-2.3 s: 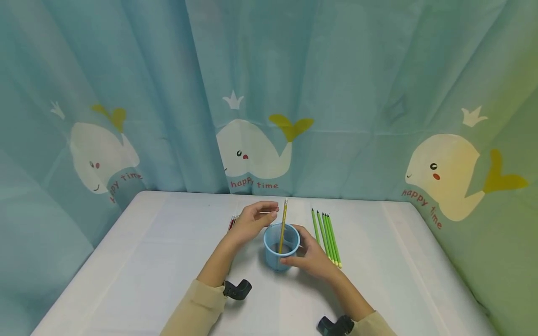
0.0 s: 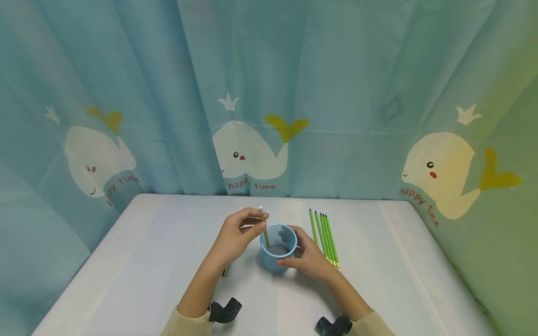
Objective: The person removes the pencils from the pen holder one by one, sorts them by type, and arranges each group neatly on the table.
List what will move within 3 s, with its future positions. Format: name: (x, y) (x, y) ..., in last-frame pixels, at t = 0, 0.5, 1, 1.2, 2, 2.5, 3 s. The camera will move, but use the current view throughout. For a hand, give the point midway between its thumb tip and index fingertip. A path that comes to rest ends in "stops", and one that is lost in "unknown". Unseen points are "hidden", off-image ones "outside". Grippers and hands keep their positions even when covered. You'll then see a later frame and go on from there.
yellow pencil with white eraser: (265, 231) (256, 222) (240, 218) (230, 214) (213, 222) (212, 235) (216, 245)
left hand: (266, 222) (257, 213) (238, 202) (227, 200) (213, 204) (215, 213) (220, 227)

